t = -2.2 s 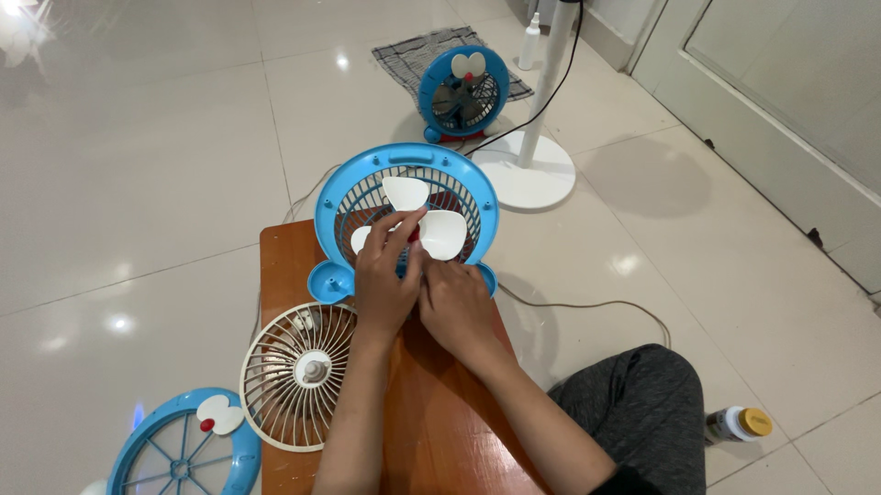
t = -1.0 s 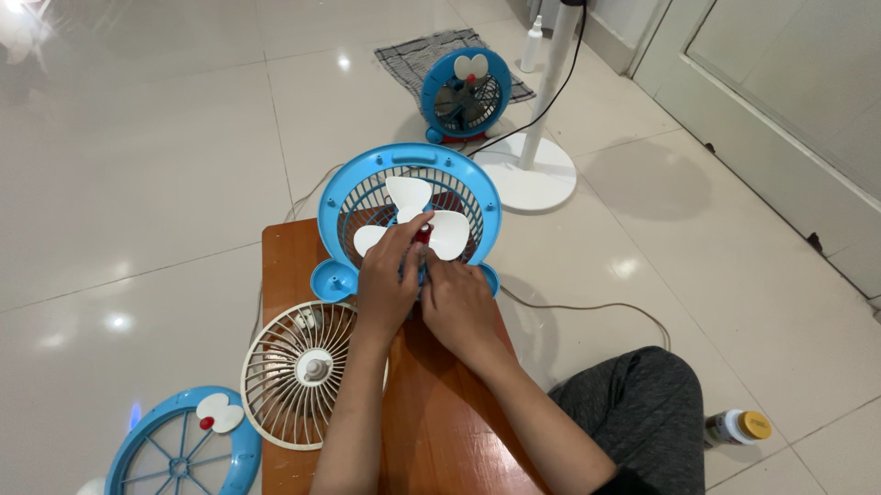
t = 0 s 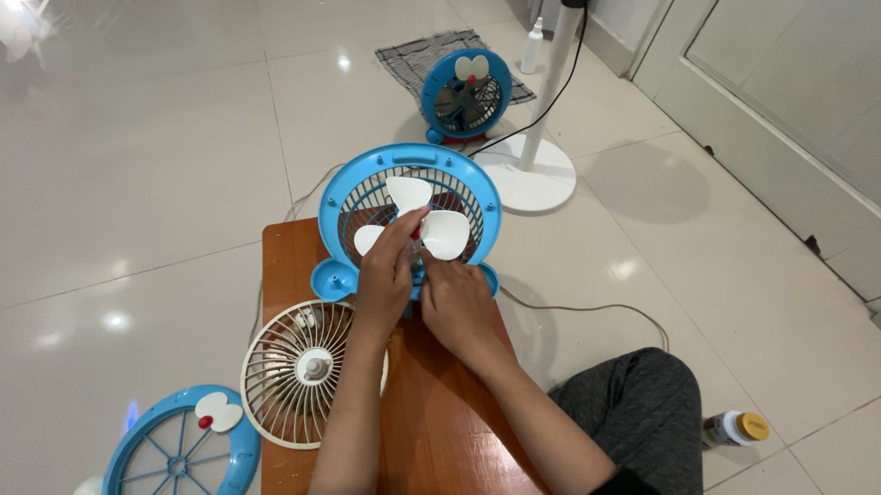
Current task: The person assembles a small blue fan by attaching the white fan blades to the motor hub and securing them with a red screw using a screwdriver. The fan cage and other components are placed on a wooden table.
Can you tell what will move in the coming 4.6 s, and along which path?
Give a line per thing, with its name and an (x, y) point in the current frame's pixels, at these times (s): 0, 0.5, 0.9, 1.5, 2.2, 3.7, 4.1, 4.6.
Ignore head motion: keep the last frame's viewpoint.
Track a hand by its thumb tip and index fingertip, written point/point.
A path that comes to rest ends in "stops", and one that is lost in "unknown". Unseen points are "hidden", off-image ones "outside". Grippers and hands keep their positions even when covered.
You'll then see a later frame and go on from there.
left hand: (412, 240)/(424, 208) (411, 238)/(425, 213) (433, 249)/(428, 222) (420, 246)/(430, 214) (423, 251)/(421, 221) (395, 253)/(394, 212) (394, 276)/(406, 250) (394, 280)/(409, 273)
right hand: (429, 281)/(423, 250) (428, 283)/(423, 251) (427, 282)/(426, 266) (429, 284)/(425, 252) (426, 280)/(425, 255) (420, 258)/(424, 243) (421, 258)/(425, 247) (423, 245)/(430, 226)

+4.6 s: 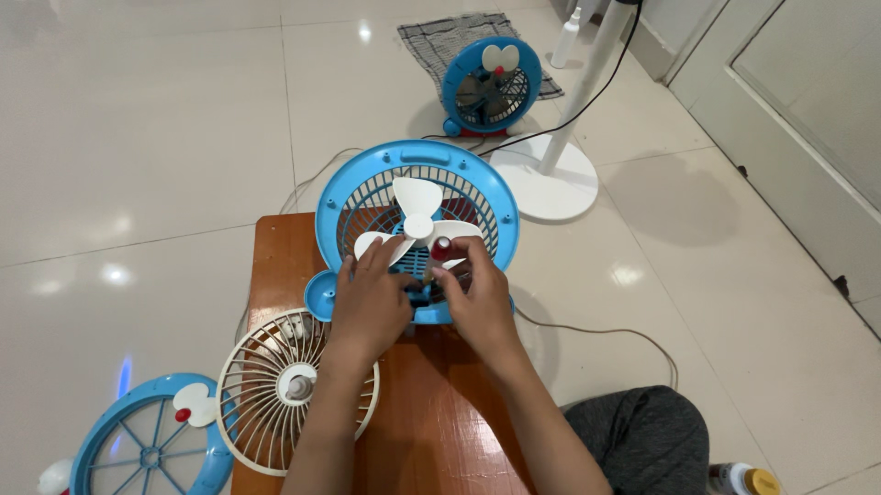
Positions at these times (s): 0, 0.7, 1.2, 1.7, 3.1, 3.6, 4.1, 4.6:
left hand: (400, 297)/(416, 289) (398, 297)/(422, 284) (398, 297)/(423, 283) (401, 300)/(423, 285) (396, 298)/(425, 285) (402, 298)/(427, 285) (394, 276)/(412, 270) (424, 272)/(424, 244)
right hand: (435, 267)/(445, 246) (439, 272)/(439, 249) (415, 257)/(427, 248) (430, 279)/(404, 251) (432, 278)/(428, 250) (433, 274)/(442, 239) (450, 274)/(439, 228) (431, 277)/(436, 266)

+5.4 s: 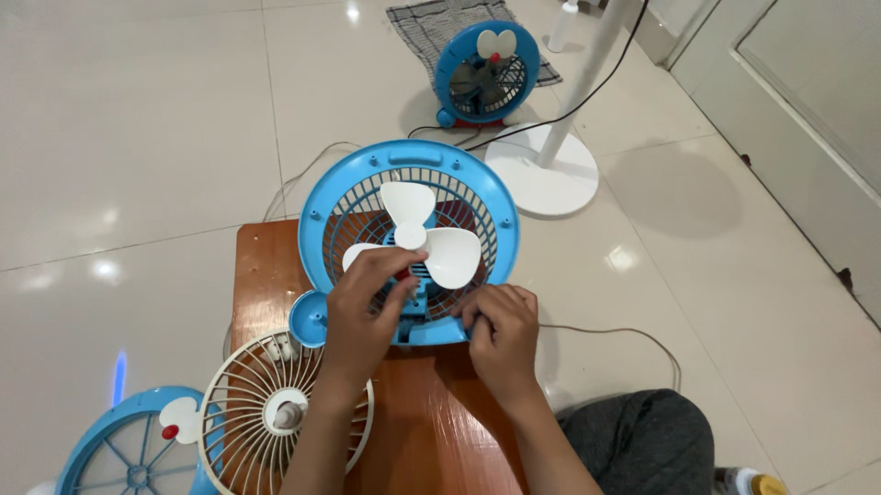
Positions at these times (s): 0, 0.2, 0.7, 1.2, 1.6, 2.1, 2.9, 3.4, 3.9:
red-handled screwdriver: (403, 275) (411, 277) (411, 278) (423, 282) (421, 283) (419, 276) (417, 279) (423, 287) (426, 280)
left hand: (414, 279)/(420, 248) (405, 287)/(425, 251) (420, 284)/(426, 251) (440, 287)/(430, 257) (411, 287)/(435, 253) (411, 281)/(432, 257) (427, 288)/(433, 263) stops
right hand: (484, 314)/(474, 325) (482, 314)/(478, 327) (483, 315)/(476, 325) (476, 312)/(460, 315) (428, 299)/(421, 280) (430, 310)/(427, 289) (426, 315)/(427, 292) (429, 314)/(428, 293) (456, 323)/(430, 290)

